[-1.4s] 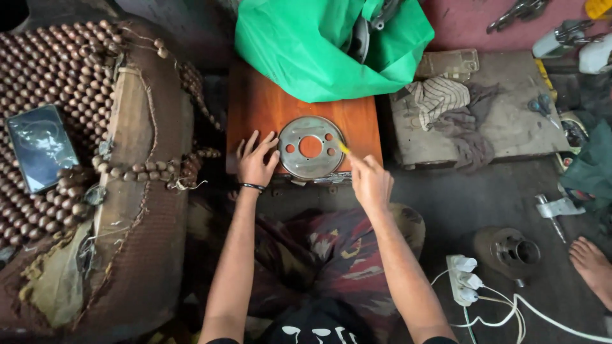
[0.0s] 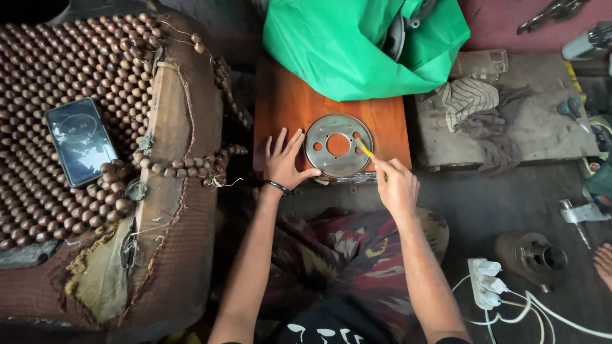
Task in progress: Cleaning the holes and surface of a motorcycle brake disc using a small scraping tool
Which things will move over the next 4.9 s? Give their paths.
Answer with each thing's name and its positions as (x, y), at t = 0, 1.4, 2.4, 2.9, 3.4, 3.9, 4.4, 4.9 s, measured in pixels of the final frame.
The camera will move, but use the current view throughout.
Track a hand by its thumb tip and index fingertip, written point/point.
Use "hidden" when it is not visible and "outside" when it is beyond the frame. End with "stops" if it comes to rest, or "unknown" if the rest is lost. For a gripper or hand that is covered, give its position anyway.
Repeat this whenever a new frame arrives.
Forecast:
yellow toothbrush: (370, 155) (378, 152) (371, 154) (380, 151) (368, 155) (380, 156) (377, 165) (376, 168)
right hand: (378, 167)/(372, 160) (384, 164)/(379, 155) (378, 166)/(373, 158) (386, 161)/(379, 152) (377, 167)/(369, 157) (385, 167)/(380, 154) (381, 176)/(380, 168) (376, 180)/(375, 170)

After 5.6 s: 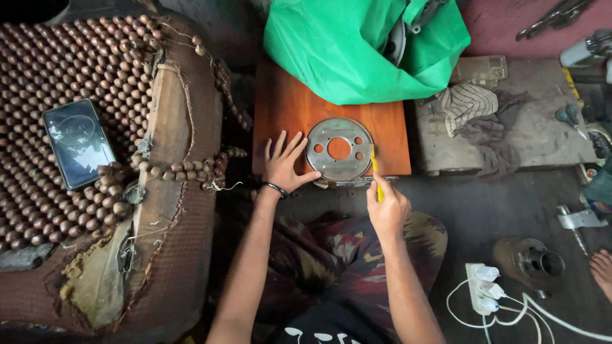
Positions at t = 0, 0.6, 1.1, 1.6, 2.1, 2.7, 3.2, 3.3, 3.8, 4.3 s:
right hand: (375, 182)/(374, 175) (369, 184)/(368, 173) (366, 184)/(363, 173) (364, 188)/(362, 177) (370, 184)/(369, 175) (373, 183)/(371, 174) (366, 186)/(363, 177) (372, 185)/(369, 175) (374, 185)/(378, 172) (363, 186)/(361, 175)

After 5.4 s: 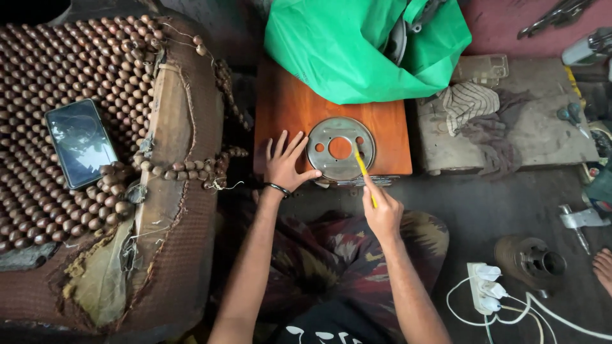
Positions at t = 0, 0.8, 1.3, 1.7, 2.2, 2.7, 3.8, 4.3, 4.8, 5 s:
right hand: (366, 186)/(363, 176) (376, 182)/(376, 170) (368, 184)/(367, 173) (370, 186)/(366, 175) (364, 183)/(361, 173) (376, 182)/(375, 169) (363, 187)/(361, 175) (375, 183)/(373, 173) stops

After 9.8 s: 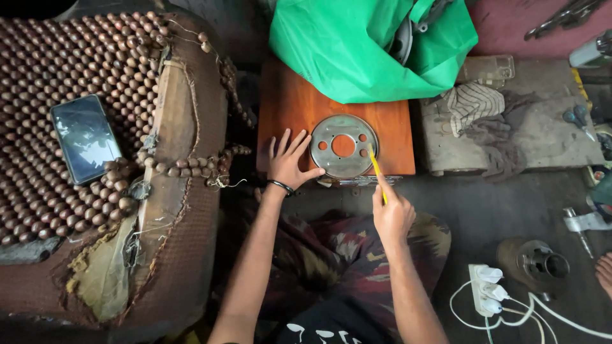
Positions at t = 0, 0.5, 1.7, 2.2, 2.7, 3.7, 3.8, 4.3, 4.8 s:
round metal brake disc with holes: (343, 146) (343, 146) (343, 146) (343, 146) (343, 146) (328, 142) (331, 145) (334, 145) (334, 149)
yellow toothbrush: (379, 173) (376, 164) (374, 164) (376, 170) (392, 174) (380, 175) (375, 174) (372, 179) (366, 182)
left hand: (325, 174)/(310, 137) (325, 174)/(310, 137) (324, 173)/(310, 137) (325, 173)/(310, 138) (355, 188)/(351, 154) (299, 119)/(301, 126) (302, 119)/(304, 127) (310, 132)/(309, 132) (307, 147)/(302, 129)
right hand: (380, 188)/(378, 175) (377, 180)/(376, 168) (375, 181)/(375, 168) (377, 183)/(377, 171) (394, 200)/(396, 184) (381, 197)/(383, 182) (377, 197)/(379, 182) (374, 195)/(374, 180) (371, 196)/(369, 183)

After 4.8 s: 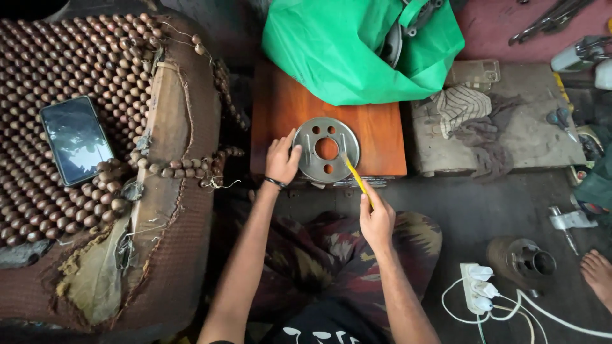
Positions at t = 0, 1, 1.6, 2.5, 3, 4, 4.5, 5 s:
yellow toothbrush: (359, 181) (356, 183) (325, 183) (323, 184) (315, 171) (312, 157) stops
left hand: (300, 147)/(295, 130) (302, 144)/(302, 129) (297, 136)/(307, 130) (294, 134)/(306, 136) (287, 134)/(302, 130) (286, 132)/(302, 130) stops
right hand: (364, 195)/(362, 182) (356, 198)/(357, 187) (329, 198)/(327, 184) (328, 198)/(327, 183) (321, 189)/(318, 173) (317, 175)/(314, 160) (319, 177)/(317, 162) (319, 173)/(317, 156)

